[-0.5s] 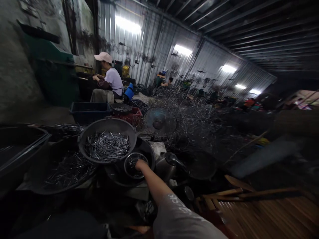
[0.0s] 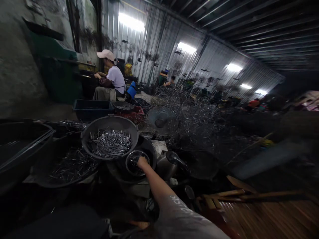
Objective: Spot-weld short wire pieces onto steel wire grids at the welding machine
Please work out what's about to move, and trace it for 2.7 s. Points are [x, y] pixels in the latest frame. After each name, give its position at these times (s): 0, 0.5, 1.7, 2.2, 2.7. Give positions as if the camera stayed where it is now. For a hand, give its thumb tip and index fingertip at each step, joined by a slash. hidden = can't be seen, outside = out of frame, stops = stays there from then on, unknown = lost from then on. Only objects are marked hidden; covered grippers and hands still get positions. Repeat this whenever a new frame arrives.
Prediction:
right hand: [135, 163]/[137, 163] [55, 213]/[58, 214] unknown

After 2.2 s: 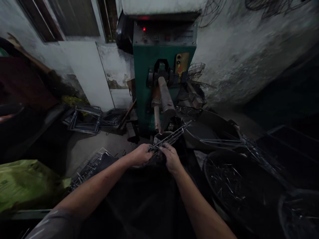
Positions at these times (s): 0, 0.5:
short wire piece: [160, 146] [160, 139]
left hand: [155, 152]/[153, 156] [155, 145]/[154, 149]
right hand: [160, 148]/[159, 149] [160, 141]/[159, 141]

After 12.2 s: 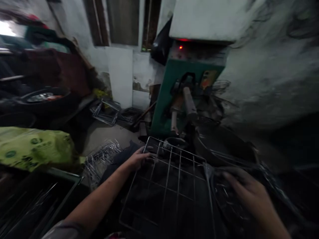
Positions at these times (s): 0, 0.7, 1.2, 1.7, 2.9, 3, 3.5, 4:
steel wire grid: [170, 186] [159, 182] [161, 184] [160, 182] [164, 170] stops
rectangular wire frame: [170, 186] [159, 182] [161, 184] [160, 182] [164, 170] stops
small bent wire loop: hidden [177, 156] [177, 153] [173, 151] [172, 141] stops
left hand: [150, 153]/[152, 148] [147, 153]/[149, 148] [149, 153]/[150, 146] [148, 153]/[149, 144] [147, 145]/[146, 138] stops
right hand: [222, 166]/[220, 166] [182, 161]/[178, 159] [189, 164]/[186, 156] [181, 158]/[179, 163] [179, 144]/[176, 147] [179, 143]/[176, 146] stops

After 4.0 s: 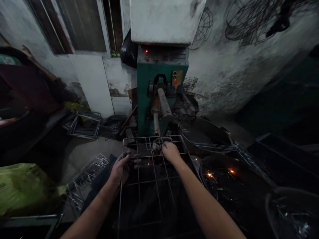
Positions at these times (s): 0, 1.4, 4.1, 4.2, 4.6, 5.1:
steel wire grid: [155, 178] [165, 175] [159, 189] [160, 187] [152, 187] [153, 185]
rectangular wire frame: [155, 178] [165, 175] [159, 189] [160, 187] [152, 187] [153, 185]
small bent wire loop: [156, 144] [166, 144] [161, 157] [163, 156] [159, 153] [159, 154]
left hand: [131, 155]/[130, 151] [145, 150]/[146, 146] [137, 171]/[141, 169] [137, 170]/[141, 167] stops
right hand: [164, 144]/[162, 147] [179, 146]/[177, 149] unknown

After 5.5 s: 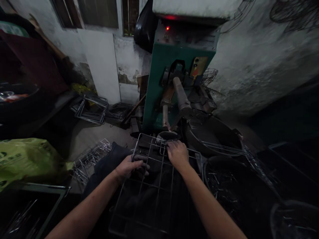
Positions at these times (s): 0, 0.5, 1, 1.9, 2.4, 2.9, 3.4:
steel wire grid: [157, 179] [163, 176] [169, 167] [173, 167] [170, 173] [165, 174] [162, 169]
rectangular wire frame: [157, 179] [163, 176] [169, 167] [173, 167] [170, 173] [165, 174] [162, 169]
small bent wire loop: [167, 149] [173, 143] [176, 137] [179, 135] [173, 139] [165, 138] [162, 135]
left hand: [143, 162]/[145, 159] [149, 157]/[151, 153] [156, 149]/[156, 145] [160, 153]/[159, 147] [154, 159]/[150, 151] [146, 162]/[142, 154] [144, 156]/[141, 149]
right hand: [168, 147]/[166, 145] [174, 140]/[172, 138] [177, 133]/[176, 133] [206, 147]/[211, 139] [204, 151]/[198, 148] [197, 147]/[191, 145] [193, 143]/[188, 141]

